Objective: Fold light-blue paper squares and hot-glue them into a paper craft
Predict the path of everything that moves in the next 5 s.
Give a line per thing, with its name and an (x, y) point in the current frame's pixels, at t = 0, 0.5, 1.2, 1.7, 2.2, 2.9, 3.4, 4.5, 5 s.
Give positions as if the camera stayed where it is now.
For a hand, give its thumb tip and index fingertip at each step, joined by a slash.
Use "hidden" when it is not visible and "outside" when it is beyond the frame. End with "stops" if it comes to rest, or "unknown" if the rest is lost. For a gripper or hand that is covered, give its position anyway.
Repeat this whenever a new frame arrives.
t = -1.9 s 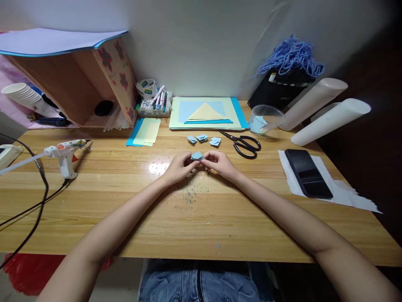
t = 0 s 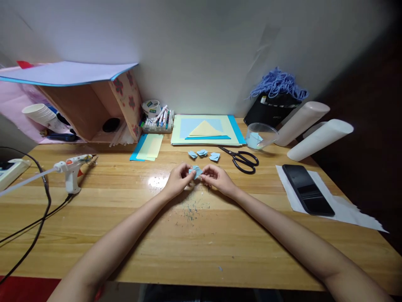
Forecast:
folded light-blue paper piece: (196, 173) (186, 162) (164, 176) (130, 183) (129, 184) (126, 186) (133, 182) (133, 188) (142, 181)
white hot glue gun: (73, 169) (73, 169) (73, 169) (77, 174) (74, 177) (164, 171) (173, 164) (174, 165) (169, 172)
left hand: (196, 171)/(192, 173) (185, 161)/(186, 167) (159, 176)/(162, 180) (81, 189)/(81, 188) (92, 191)/(88, 196) (136, 229)/(134, 241) (130, 177)/(130, 177) (135, 182)/(139, 181) (141, 179)/(142, 179)
right hand: (201, 177)/(203, 176) (202, 174)/(203, 174) (168, 177)/(168, 168) (123, 184)/(117, 180) (107, 200)/(107, 192) (162, 183)/(158, 181) (171, 174)/(168, 170) (172, 175)/(168, 172) (169, 185)/(168, 192)

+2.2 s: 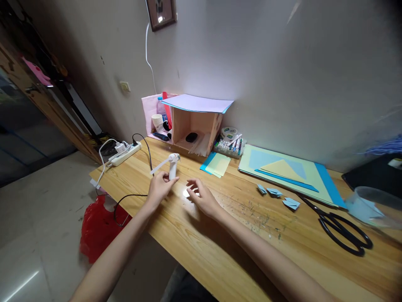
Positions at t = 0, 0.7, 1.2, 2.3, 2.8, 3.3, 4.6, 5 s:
folded light-blue paper piece: (200, 185) (202, 186) (200, 184) (202, 190) (211, 187) (212, 189) stops
white hot glue gun: (173, 163) (239, 189) (245, 186) (247, 187) (242, 192) (239, 196) stops
left hand: (178, 178)/(172, 179) (212, 225)/(205, 234) (198, 179)/(197, 179) (203, 186)/(204, 186) (210, 186)/(208, 186) stops
right hand: (189, 189)/(187, 183) (234, 199)/(227, 195) (241, 194)/(236, 190) (242, 195)/(235, 191) (238, 204)/(232, 210) (237, 207)/(234, 215) (236, 206)/(234, 209) (236, 205)/(234, 208)

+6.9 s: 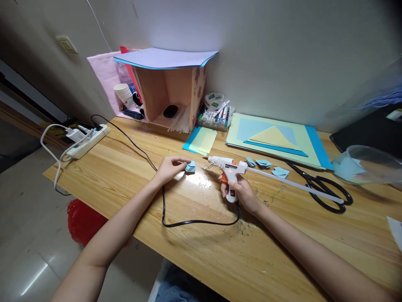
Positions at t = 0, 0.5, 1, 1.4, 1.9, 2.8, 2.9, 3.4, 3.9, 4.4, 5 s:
left hand: (189, 165)/(191, 163) (190, 164)/(187, 161) (188, 162)/(186, 161) (189, 163)/(186, 160) (188, 163)/(183, 163) (186, 164)/(182, 158) (186, 164)/(182, 158) (181, 163)/(183, 158) (184, 161)/(183, 160) (182, 162)/(180, 160) (188, 164)/(190, 165)

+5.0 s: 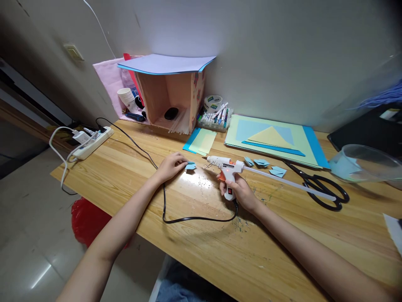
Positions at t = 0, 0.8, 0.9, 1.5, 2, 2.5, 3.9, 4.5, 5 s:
folded light-blue paper piece: (190, 167) (188, 166) (188, 165) (194, 172) (195, 174) (195, 174) (194, 171) stops
white hot glue gun: (228, 169) (228, 169) (228, 169) (224, 174) (221, 176) (221, 176) (222, 174) (224, 172) (226, 171)
left hand: (188, 163)/(190, 165) (187, 162)/(186, 160) (187, 161)/(186, 159) (193, 169)/(190, 162) (193, 173)/(190, 163) (193, 173)/(191, 163) (193, 167)/(191, 164) stops
right hand: (225, 179)/(219, 179) (226, 179)/(220, 179) (225, 179)/(220, 179) (222, 187)/(220, 193) (219, 187)/(219, 192) (218, 187)/(220, 194) (220, 185)/(219, 190) (221, 183)/(221, 191) (222, 182)/(218, 184)

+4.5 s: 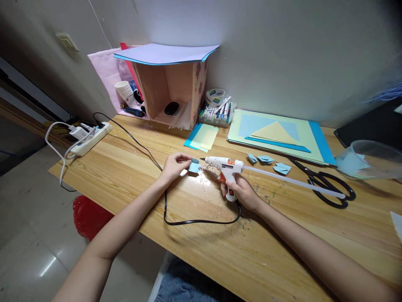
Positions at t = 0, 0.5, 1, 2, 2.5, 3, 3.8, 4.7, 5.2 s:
white hot glue gun: (227, 169) (229, 168) (229, 168) (249, 164) (256, 162) (257, 160) (246, 159) (236, 161) (234, 161)
left hand: (194, 162)/(192, 160) (192, 163)/(192, 160) (186, 158)/(184, 155) (233, 163)/(230, 157) (235, 160)/(232, 159) (169, 135)/(169, 142) (168, 138)/(171, 136) (193, 167)/(195, 162) (194, 170)/(196, 163)
right hand: (224, 180)/(224, 189) (225, 179)/(221, 181) (226, 178)/(220, 178) (244, 178)/(233, 177) (247, 175)/(237, 184) (249, 168)/(238, 178) (240, 171)/(230, 181) (229, 169)/(228, 169) (222, 175)/(230, 159)

